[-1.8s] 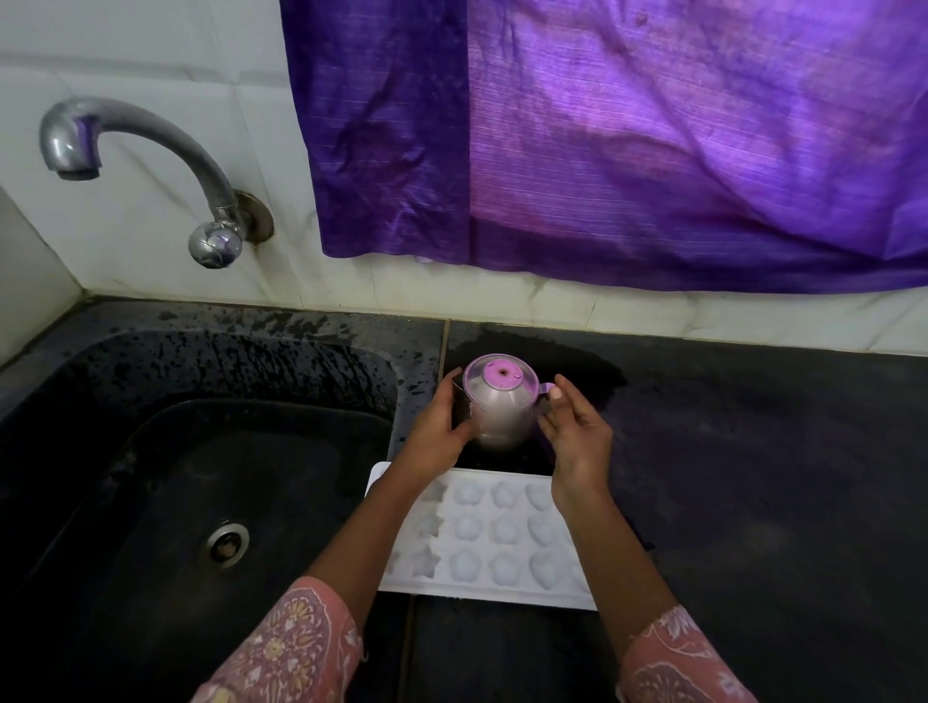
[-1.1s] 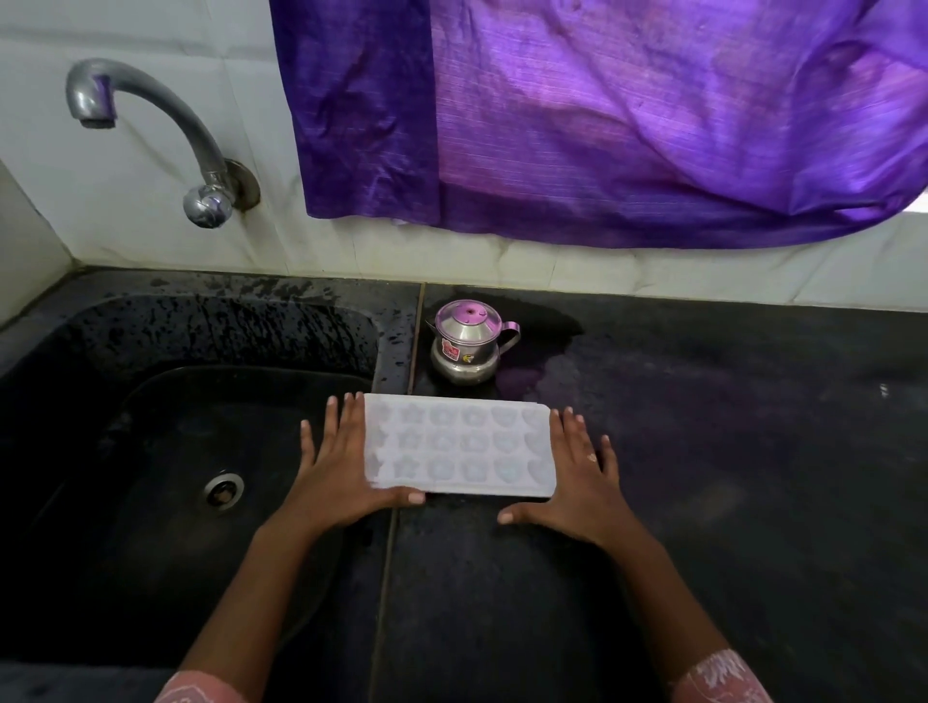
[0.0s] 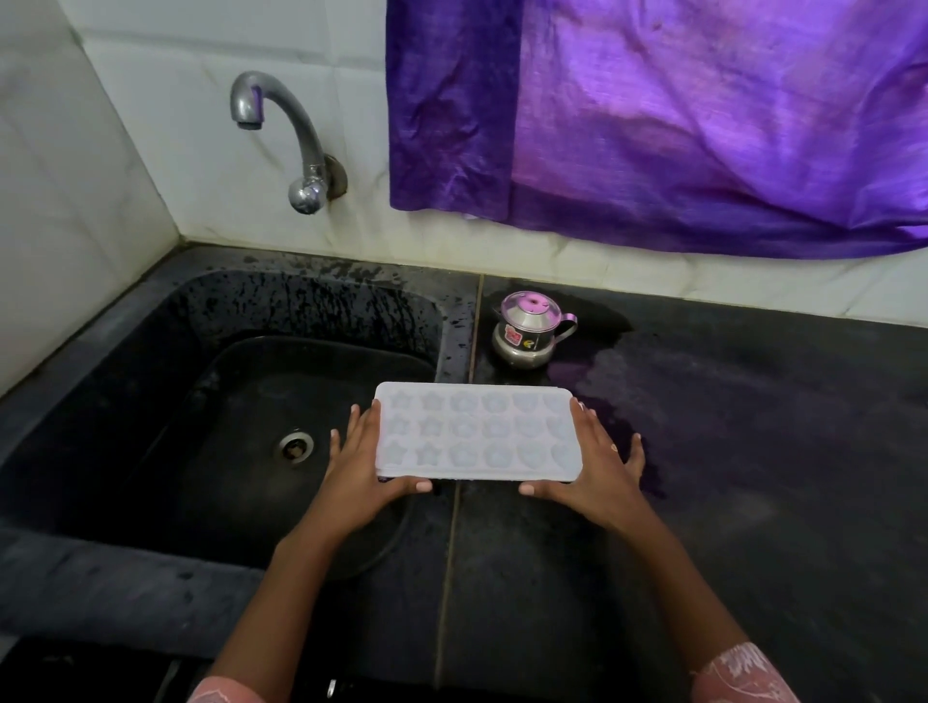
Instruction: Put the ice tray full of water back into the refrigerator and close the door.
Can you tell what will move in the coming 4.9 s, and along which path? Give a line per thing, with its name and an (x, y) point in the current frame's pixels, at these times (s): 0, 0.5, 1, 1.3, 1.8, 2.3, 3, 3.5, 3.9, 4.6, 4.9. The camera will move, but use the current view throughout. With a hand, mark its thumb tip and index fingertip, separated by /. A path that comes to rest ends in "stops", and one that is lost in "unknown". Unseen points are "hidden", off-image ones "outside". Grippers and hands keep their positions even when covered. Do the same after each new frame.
white ice tray: (478, 432) (377, 473) (278, 575) outside outside hidden hidden hidden hidden hidden hidden
left hand: (434, 483)/(381, 388) (325, 560)/(233, 470) outside/(80, 693) outside unknown
right hand: (518, 477)/(575, 390) (422, 521)/(457, 397) (359, 593)/(336, 441) outside/(220, 557) outside unknown

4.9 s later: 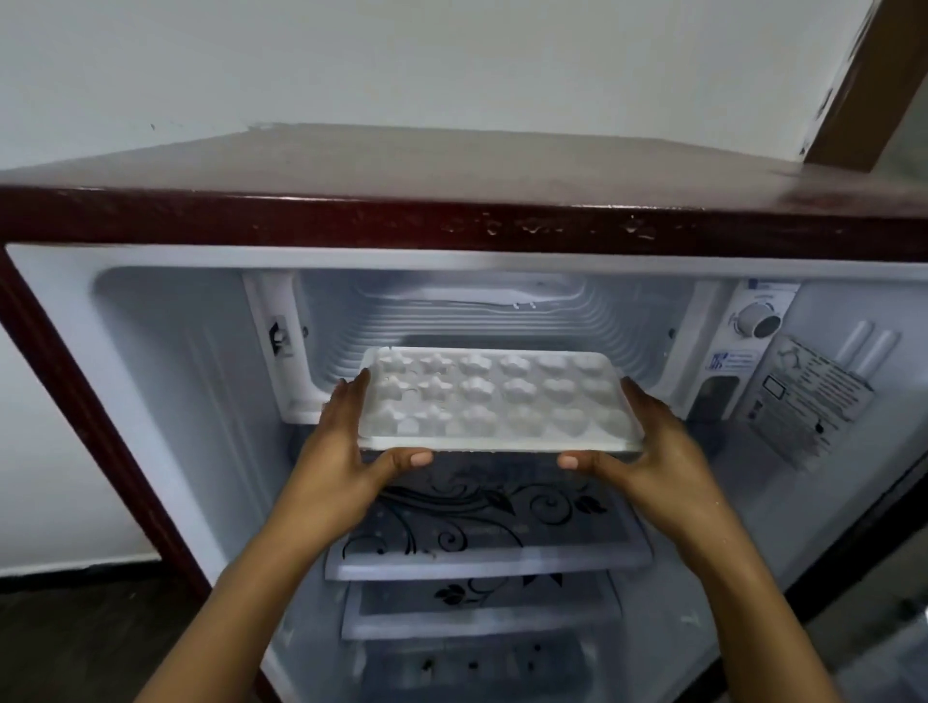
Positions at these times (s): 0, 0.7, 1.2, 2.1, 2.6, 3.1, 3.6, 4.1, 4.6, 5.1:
white ice tray: (497, 400) (486, 342) (483, 341) (479, 355) stops
left hand: (429, 453)/(371, 351) (432, 378)/(410, 324) (444, 373)/(404, 325) (410, 524)/(350, 434) outside unknown
right hand: (556, 453)/(594, 368) (532, 376)/(546, 321) (519, 372)/(556, 318) (517, 522)/(549, 436) outside unknown

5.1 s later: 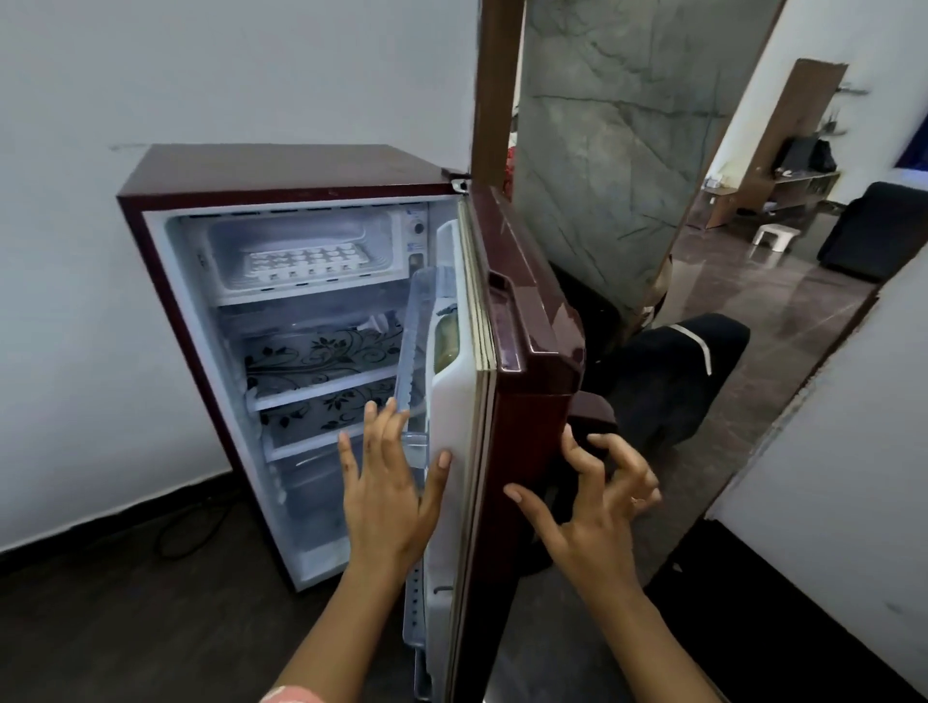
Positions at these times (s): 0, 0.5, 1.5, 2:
maroon refrigerator door: (471, 420) (405, 415) (351, 378) (351, 361)
left hand: (448, 447)/(407, 406) (302, 419)/(267, 377) (180, 346)/(122, 304) (166, 316)/(126, 281)
right hand: (519, 477)/(563, 429) (394, 458)/(401, 400) (238, 376)/(221, 324) (224, 341)/(196, 299)

